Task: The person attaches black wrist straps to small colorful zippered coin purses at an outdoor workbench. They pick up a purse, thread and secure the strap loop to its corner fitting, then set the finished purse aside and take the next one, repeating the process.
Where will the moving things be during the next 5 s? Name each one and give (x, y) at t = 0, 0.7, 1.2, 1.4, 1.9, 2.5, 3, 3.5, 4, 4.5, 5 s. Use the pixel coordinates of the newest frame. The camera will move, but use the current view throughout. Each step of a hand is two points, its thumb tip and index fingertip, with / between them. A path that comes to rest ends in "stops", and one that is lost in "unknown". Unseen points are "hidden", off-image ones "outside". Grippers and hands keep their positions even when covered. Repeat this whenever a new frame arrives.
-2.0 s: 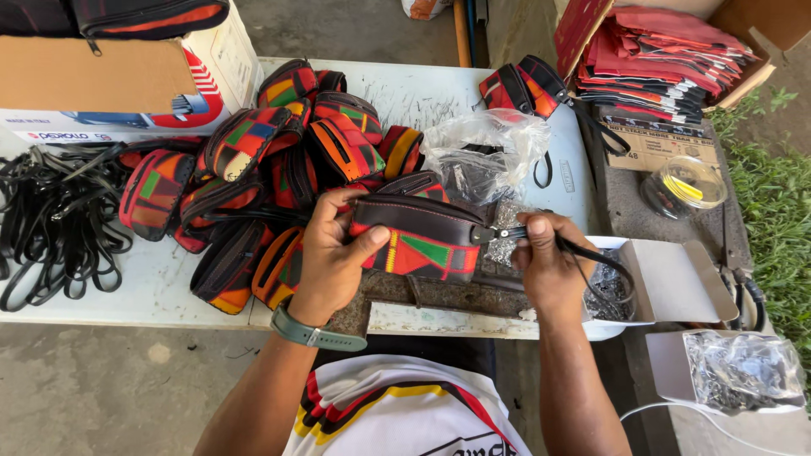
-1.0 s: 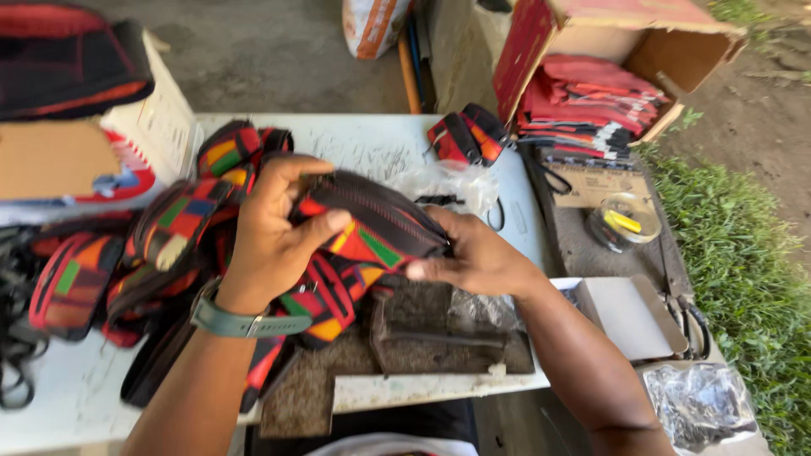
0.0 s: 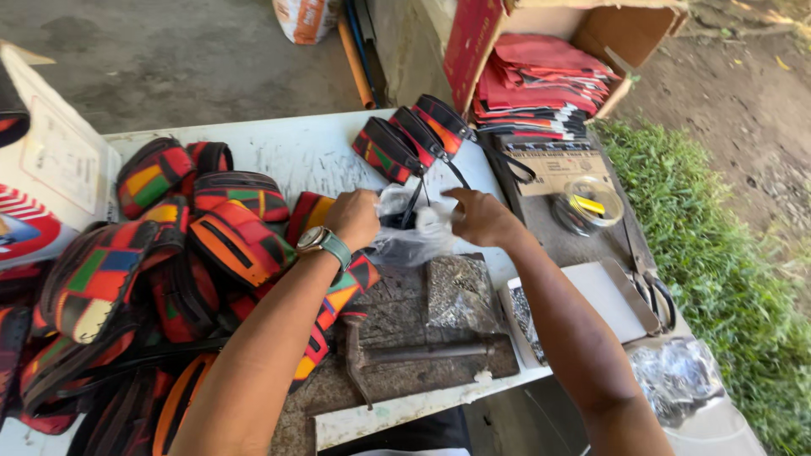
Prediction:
clear plastic bag of black tabs: (412, 228) (504, 218) (495, 215) stops
patchwork coin purse with yellow zipper panel: (308, 217) (308, 217) (308, 217) (308, 217) (352, 245) (414, 285) (346, 354) (343, 363) (364, 338) (406, 327) (400, 317)
left hand: (382, 211)/(378, 201) (467, 192)/(449, 182) (459, 157)/(455, 169) (423, 181)/(407, 183) (332, 204)/(319, 193) (399, 268)/(402, 263) (324, 352)/(301, 323) (318, 343)/(300, 323) (350, 320)/(331, 297) (402, 313)/(379, 286) (406, 315)/(384, 298)
right hand: (449, 225)/(440, 195) (580, 219)/(576, 185) (513, 254)/(492, 223) (523, 251)/(510, 218) (347, 385)/(335, 364) (416, 303)/(438, 242) (378, 342)/(343, 335) (450, 302)/(450, 296) (465, 277)/(472, 274) (428, 320)/(436, 300) (427, 335)/(445, 305)

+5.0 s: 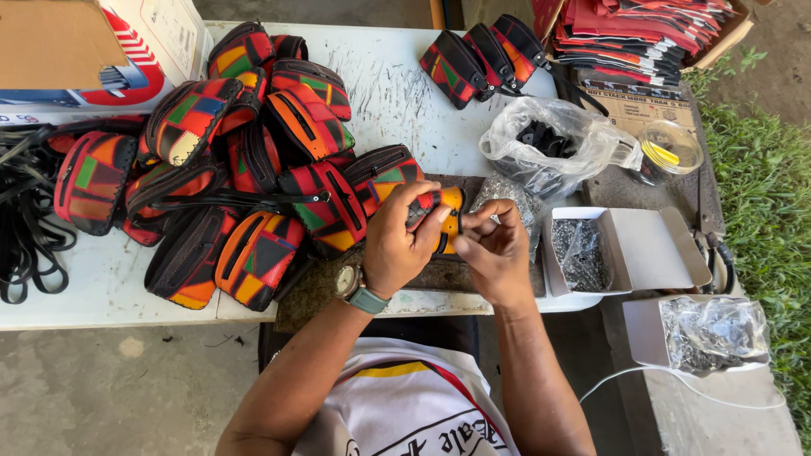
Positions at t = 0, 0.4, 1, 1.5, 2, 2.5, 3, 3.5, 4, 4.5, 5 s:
patchwork coin purse with yellow zipper panel: (438, 218) (442, 212) (428, 237) (424, 216) (441, 206) (448, 207) (463, 213) (477, 218) (475, 222) (464, 198) (425, 167)
black wrist strap with metal ring: (241, 199) (241, 199) (241, 199) (241, 199) (241, 199) (241, 199) (241, 199) (241, 199) (241, 199) (241, 199) (182, 207)
left hand: (445, 209)/(428, 185) (446, 218)/(436, 179) (437, 215)/(424, 204) (424, 197)/(411, 179) (442, 185)/(430, 170) (449, 188)/(440, 174) (463, 205)/(450, 179) (477, 219)/(469, 194) (474, 217)/(462, 187) (473, 213)/(447, 173) (327, 193)/(323, 173)
right hand: (461, 244)/(484, 219) (453, 228)/(476, 222) (508, 206)/(511, 203) (523, 205)/(522, 202) (515, 205)/(517, 200) (522, 199)/(522, 191) (483, 208)/(502, 195) (490, 217)/(509, 200) (493, 222)/(514, 204) (481, 220)/(507, 213) (448, 189)/(459, 178)

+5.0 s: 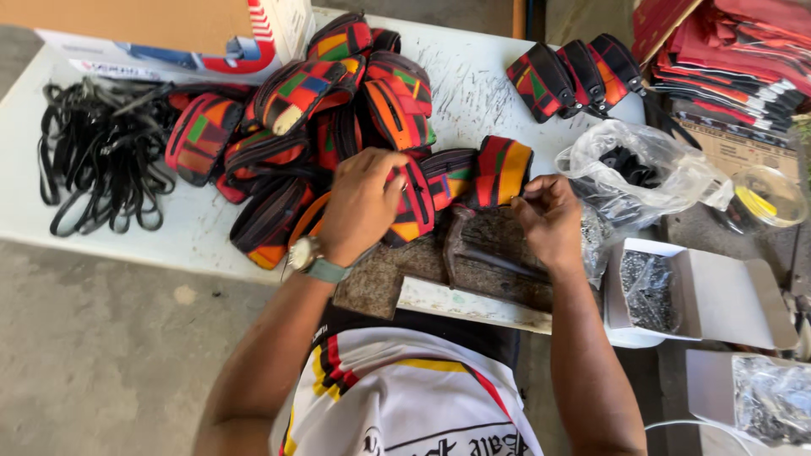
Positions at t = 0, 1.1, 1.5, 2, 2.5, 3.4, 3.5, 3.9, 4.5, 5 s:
patchwork coin purse with yellow zipper panel: (501, 174) (519, 192) stops
black wrist strap with metal ring: (285, 172) (443, 206) (484, 225) (465, 241) (468, 257) (503, 249) (507, 257) (505, 250) (495, 257) (490, 257)
small black leather tab: hidden (646, 153) (548, 203) (498, 222) (497, 229) (514, 249) (516, 257) (514, 251) (516, 262) (526, 261)
left hand: (402, 184)/(402, 164) (458, 209)/(451, 198) (491, 190)/(485, 185) (481, 208)/(473, 204) (485, 231)/(490, 214) (493, 256)/(497, 238) (495, 269)/(500, 253) (495, 262)/(492, 253) (501, 274)/(495, 258) (501, 271)/(504, 234)
right hand: (515, 200)/(529, 191) (639, 177)/(655, 166) (556, 232)/(569, 219) (484, 259)/(502, 225) (504, 250)/(510, 239) (514, 259)/(526, 258) (515, 269)/(527, 267) (506, 259)/(523, 266) (510, 266)/(542, 270) (519, 274)/(534, 262)

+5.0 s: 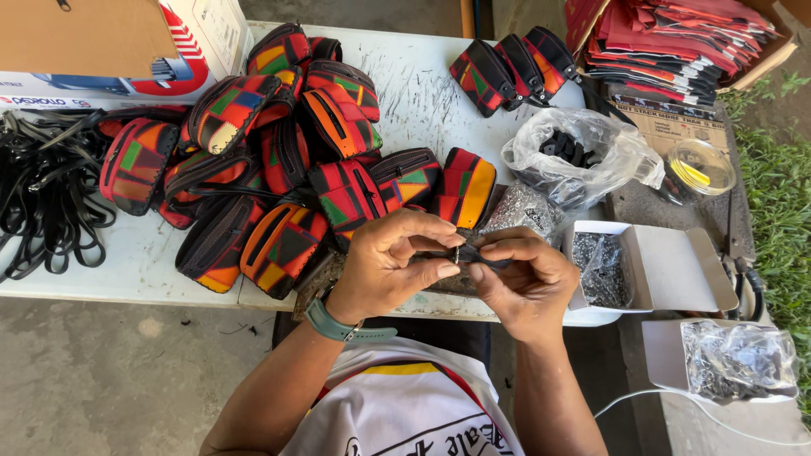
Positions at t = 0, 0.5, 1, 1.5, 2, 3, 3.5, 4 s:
black wrist strap with metal ring: (433, 256) (424, 291) (410, 299) (393, 296) (437, 278) (441, 278) (434, 274) (444, 270)
small black leather tab: (474, 255) (463, 257) (455, 277) (458, 268) (457, 276) (473, 273) stops
left hand: (451, 267)/(449, 231) (448, 264)/(439, 237) (438, 288)/(438, 256) (444, 281)/(442, 259) (434, 292)/(434, 261) (456, 296)/(458, 268) (455, 291)/(458, 266) (452, 288)/(458, 261)
right hand: (471, 268)/(483, 254) (468, 269)/(482, 264) (458, 289)/(475, 280) (454, 277)/(472, 277) (454, 283)/(472, 271) (480, 293)/(492, 274) (472, 290)/(487, 278) (471, 289)/(497, 261)

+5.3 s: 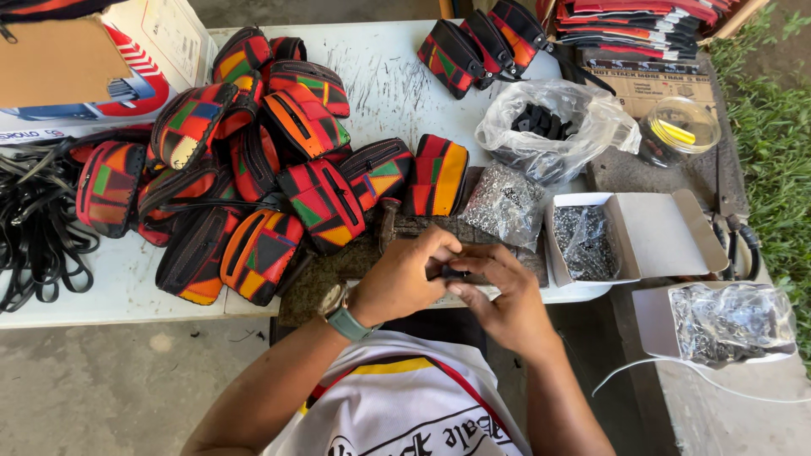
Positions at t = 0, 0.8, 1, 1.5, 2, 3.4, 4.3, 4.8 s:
patchwork coin purse with yellow zipper panel: (437, 176) (437, 176) (437, 177) (427, 161) (418, 194) (432, 200) (421, 209) (430, 210)
black wrist strap with metal ring: hidden (493, 294) (487, 290) (463, 297) (464, 312) (452, 303) (463, 301) (452, 312)
small black leather tab: (454, 272) (525, 238) (534, 231) (458, 213) (448, 229) (438, 235) stops
left hand: (455, 282)/(454, 246) (499, 227)/(486, 225) (472, 232)/(465, 227) (414, 158)/(397, 183) (425, 214)/(416, 227) (429, 227)/(433, 231) (424, 236)/(423, 245) (429, 236)/(432, 243)
right hand: (455, 290)/(456, 265) (530, 248)/(521, 233) (539, 242)/(539, 228) (466, 232)/(464, 218) (456, 248)/(462, 238) (443, 251)/(446, 243) (450, 253)/(451, 243) (449, 260)/(450, 243)

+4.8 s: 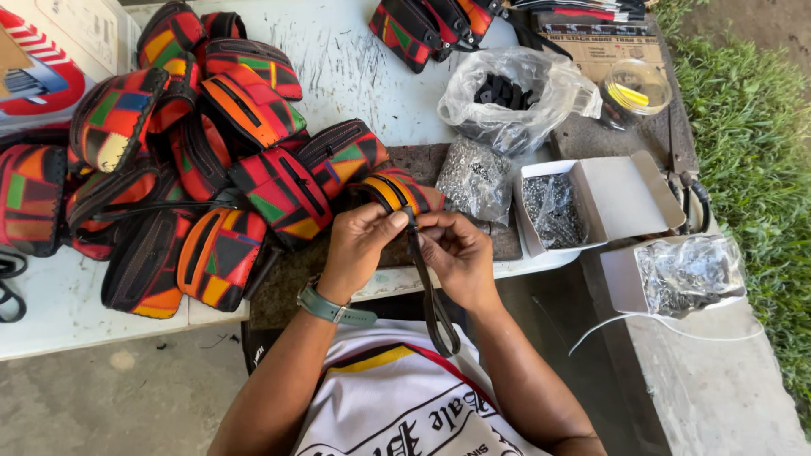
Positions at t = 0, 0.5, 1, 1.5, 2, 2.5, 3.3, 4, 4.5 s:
patchwork coin purse with yellow zipper panel: (400, 194) (395, 205) (391, 210) (404, 204) (388, 160) (388, 174) (378, 171) (372, 165) (367, 196)
black wrist strap with metal ring: (431, 294) (452, 294) (443, 291) (433, 293) (415, 254) (381, 276) (444, 305) (444, 297) (444, 316)
small black leather tab: (409, 217) (412, 224) (410, 234) (411, 224) (388, 177) (385, 188) (411, 211) (416, 225) (421, 247)
left hand: (400, 219)/(404, 226) (395, 222)/(396, 236) (395, 238)/(408, 226) (400, 213)/(404, 218) (383, 168)/(390, 162) (383, 178)/(377, 192) (404, 211)/(403, 215) (412, 228)/(406, 218) (421, 253)/(415, 248)
right hand: (423, 241)/(422, 224) (428, 244)/(433, 211) (417, 249)/(428, 219) (554, 207)/(554, 206) (559, 202)/(565, 198) (560, 204)/(559, 196) (423, 216)/(456, 191) (422, 222)/(460, 187) (427, 245)/(420, 217)

